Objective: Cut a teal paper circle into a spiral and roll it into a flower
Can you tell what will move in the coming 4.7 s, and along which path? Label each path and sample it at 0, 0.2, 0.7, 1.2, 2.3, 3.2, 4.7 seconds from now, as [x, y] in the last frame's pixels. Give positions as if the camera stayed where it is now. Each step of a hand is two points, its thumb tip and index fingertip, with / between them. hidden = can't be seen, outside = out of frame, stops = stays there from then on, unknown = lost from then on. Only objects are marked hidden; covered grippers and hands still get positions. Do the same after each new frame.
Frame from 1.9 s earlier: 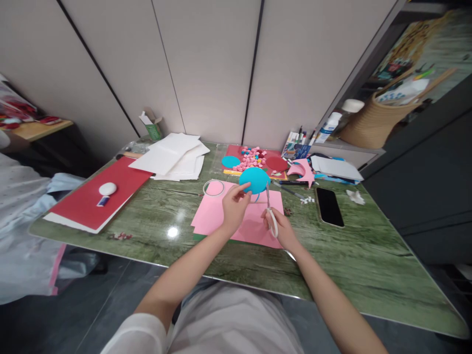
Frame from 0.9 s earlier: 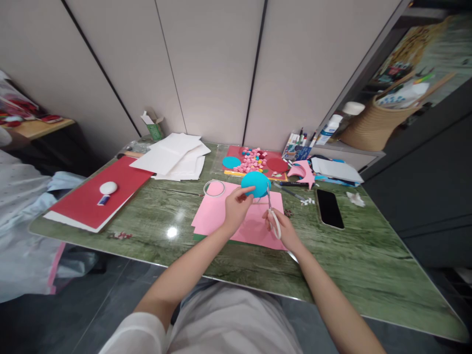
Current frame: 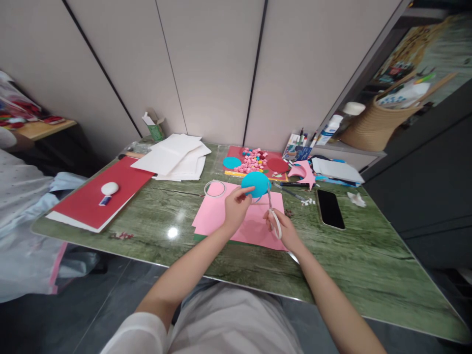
white-handled scissors: [272, 210] [272, 210] [273, 210] [274, 210] [273, 209] [273, 210] [306, 202]
right hand: [270, 215]/[266, 220] [269, 215]/[265, 220] [270, 215]/[267, 221] [271, 214]/[268, 220] [271, 215]/[268, 220] [271, 214]/[268, 220] [310, 199]/[297, 205]

